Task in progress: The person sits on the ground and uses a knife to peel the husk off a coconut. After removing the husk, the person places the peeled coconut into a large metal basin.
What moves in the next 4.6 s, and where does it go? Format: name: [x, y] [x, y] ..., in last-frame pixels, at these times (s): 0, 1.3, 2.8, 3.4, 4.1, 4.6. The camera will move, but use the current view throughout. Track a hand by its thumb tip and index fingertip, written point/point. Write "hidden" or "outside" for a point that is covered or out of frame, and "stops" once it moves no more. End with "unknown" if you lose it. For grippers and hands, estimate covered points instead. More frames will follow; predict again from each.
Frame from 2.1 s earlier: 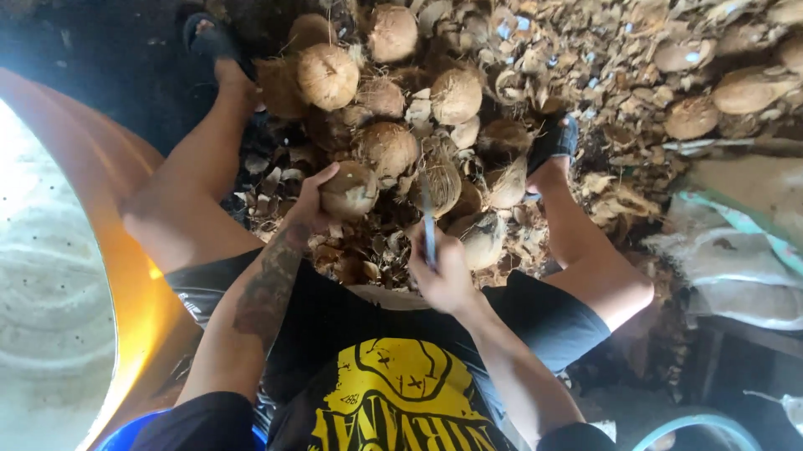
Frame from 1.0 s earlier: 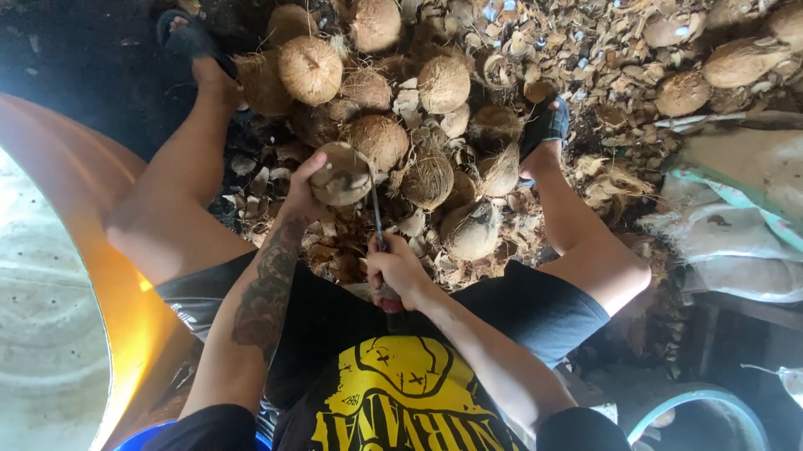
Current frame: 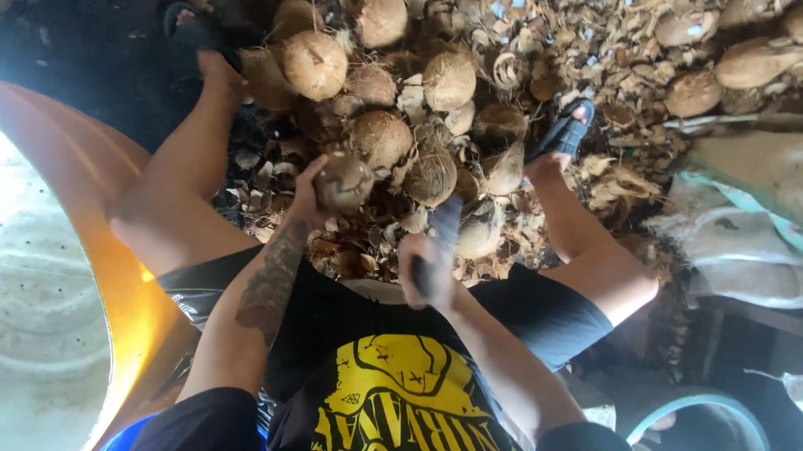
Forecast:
brown coconut with white patches: [344, 182] [327, 175] [343, 188] [346, 192] [340, 185] [346, 193]
large knife: [439, 244] [396, 223] [427, 301] [437, 299] [375, 222] [442, 282]
left hand: [329, 149]/[345, 158] [306, 147]/[331, 155] [339, 155]/[344, 161] [346, 157]/[352, 167] [347, 161]/[358, 170] [342, 153]/[360, 168]
right hand: [388, 259]/[385, 253] [381, 261]/[376, 261] [394, 271]/[390, 271] [384, 244]/[380, 248] [388, 261]/[384, 261] [389, 263]/[385, 256]

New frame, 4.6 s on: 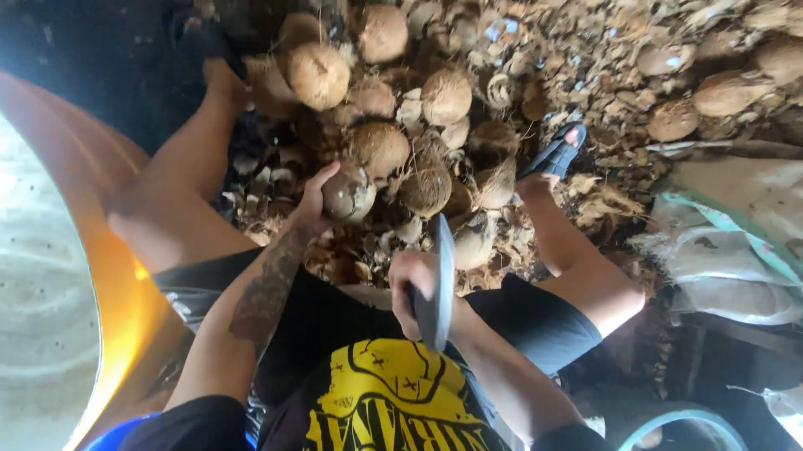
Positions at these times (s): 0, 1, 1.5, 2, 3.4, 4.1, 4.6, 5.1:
brown coconut with white patches: [348, 193] [343, 188] [340, 183] [340, 193] [339, 171] [328, 169] [333, 181] [333, 167]
large knife: [439, 282] [379, 213] [388, 221] [454, 230] [405, 188] [401, 213] [376, 215] [439, 243]
left hand: [346, 153]/[361, 170] [329, 158]/[347, 166] [332, 158]/[343, 165] [333, 165]/[339, 166] [315, 146]/[340, 151] [293, 143]/[330, 135] [324, 152]/[336, 143] [323, 160]/[336, 141]
right hand: [388, 262]/[384, 256] [385, 261]/[383, 262] [384, 268]/[380, 255] [402, 260]/[400, 262] [373, 237]/[377, 253] [388, 261]/[384, 264] [370, 259]/[370, 266] [374, 246]/[372, 230]

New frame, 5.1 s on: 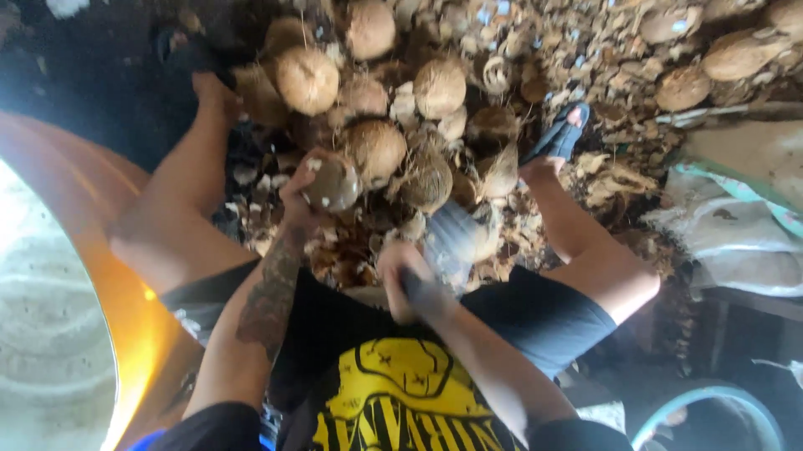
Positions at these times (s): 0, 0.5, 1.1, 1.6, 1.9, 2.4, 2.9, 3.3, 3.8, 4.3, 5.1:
brown coconut with white patches: [330, 182] [332, 184] [336, 195] [332, 194] [333, 186] [338, 184] [344, 189] [338, 181] [347, 197] [339, 187] [339, 193]
large knife: [442, 251] [398, 224] [401, 215] [392, 223] [410, 213] [378, 223] [399, 251] [406, 211] [385, 224] [397, 231] [385, 228]
left hand: [319, 176]/[331, 155] [315, 176]/[326, 153] [311, 163]/[342, 170] [306, 157]/[335, 167] [284, 162]/[337, 157] [327, 172]/[337, 161] [334, 167]/[346, 168] [299, 159]/[329, 155] [334, 165]/[349, 173] [325, 166]/[340, 170] [317, 166]/[342, 174]
right hand: [376, 259]/[373, 242] [384, 271]/[387, 269] [393, 257]/[393, 257] [393, 262]/[388, 265] [400, 247]/[397, 245] [378, 255]/[376, 245] [371, 272]/[371, 274] [400, 243]/[396, 242] [385, 259]/[383, 253] [374, 266]/[375, 261] [385, 262]/[379, 271]

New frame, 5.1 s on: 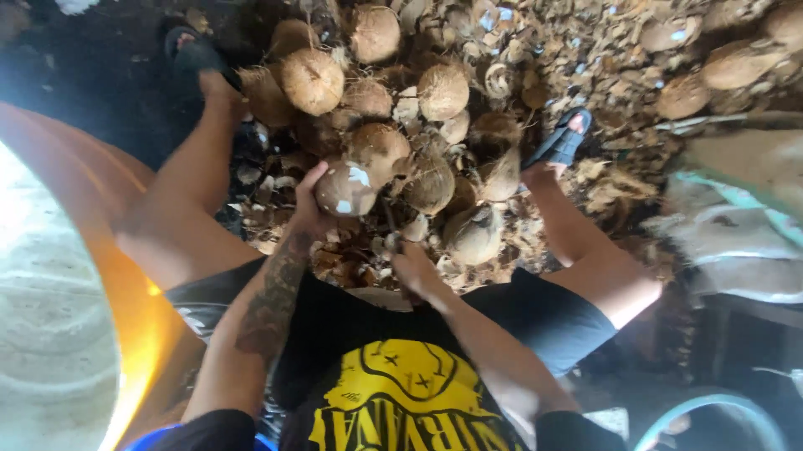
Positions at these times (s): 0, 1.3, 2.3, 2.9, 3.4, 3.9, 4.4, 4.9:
large knife: [390, 223] [387, 227] [451, 224] [384, 238] [407, 217] [402, 232] [398, 216] [440, 217]
left hand: [324, 160]/[348, 168] [343, 167]/[355, 178] [340, 172]/[343, 183] [340, 156]/[355, 170] [315, 159]/[342, 164] [323, 155]/[346, 161] [334, 148]/[350, 165] [323, 158]/[344, 175]
right hand: [390, 257]/[383, 267] [397, 256]/[391, 262] [409, 258]/[401, 264] [391, 282]/[387, 281] [400, 251]/[397, 251] [389, 253]/[390, 260] [380, 297]/[363, 303] [397, 259]/[386, 259]

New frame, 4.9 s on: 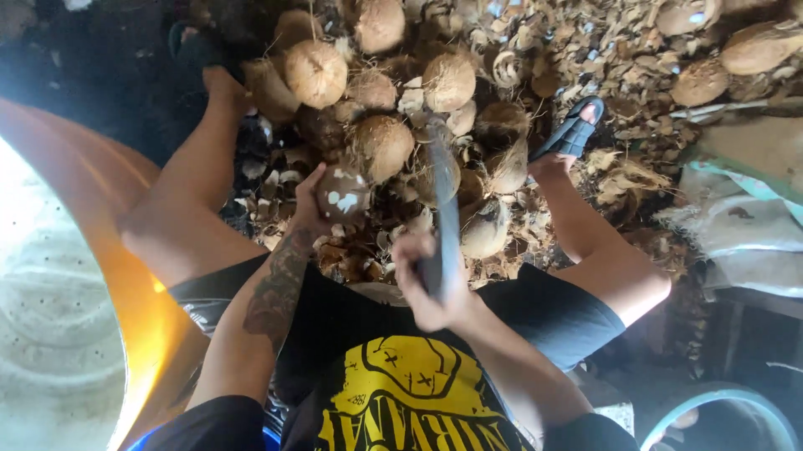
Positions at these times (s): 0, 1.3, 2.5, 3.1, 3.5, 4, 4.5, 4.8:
brown coconut with white patches: [343, 194] [338, 182] [345, 175] [347, 193] [347, 185] [339, 179] [335, 180] [325, 170]
large knife: [444, 213] [469, 254] [363, 208] [381, 223] [367, 229] [372, 210] [382, 228] [404, 251]
left hand: [326, 152]/[348, 168] [318, 156]/[336, 159] [342, 151]/[380, 160] [327, 157]/[346, 165] [342, 160]/[376, 176] [316, 153]/[338, 155] [309, 145]/[338, 148] [291, 143]/[323, 145]
right hand: [400, 256]/[389, 255] [406, 258]/[395, 255] [374, 274]/[369, 263] [391, 262]/[392, 237] [376, 288]/[371, 277] [378, 241]/[383, 252] [384, 276]/[384, 257] [379, 292]/[380, 295]

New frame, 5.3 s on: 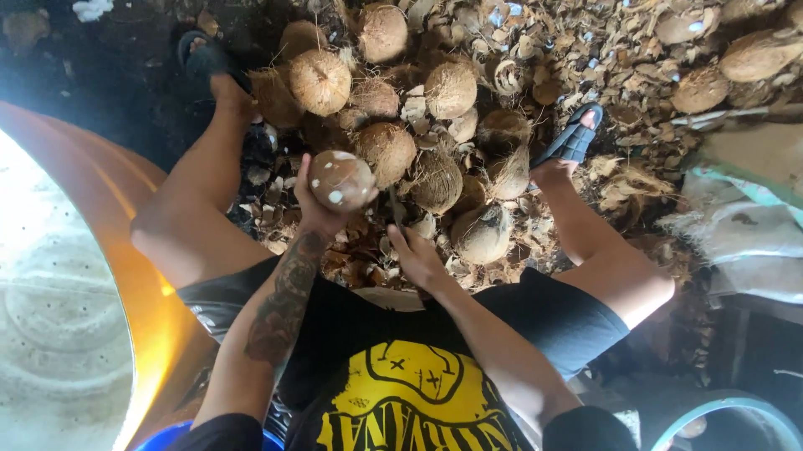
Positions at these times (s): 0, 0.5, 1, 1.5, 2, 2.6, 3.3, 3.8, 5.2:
brown coconut with white patches: [341, 182] [349, 190] [353, 193] [353, 199] [359, 205] [358, 213] [357, 212] [365, 205] [361, 203]
large knife: [398, 213] [394, 214] [389, 200] [388, 205] [369, 215] [372, 210] [373, 211] [387, 202] [382, 196]
left hand: [307, 155]/[347, 158] [327, 159]/[359, 170] [332, 167]/[353, 173] [331, 170]/[360, 178] [342, 177]/[370, 185] [347, 187]/[367, 196] [342, 191]/[366, 191] [355, 183]/[373, 184] [355, 193]/[370, 184]
right hand: [385, 232]/[389, 249] [382, 231]/[392, 249] [378, 225]/[397, 232] [387, 229]/[393, 194] [374, 249]/[382, 198] [379, 234]/[389, 195] [379, 236]/[390, 194] [386, 227]/[399, 187] [387, 211]/[390, 196]

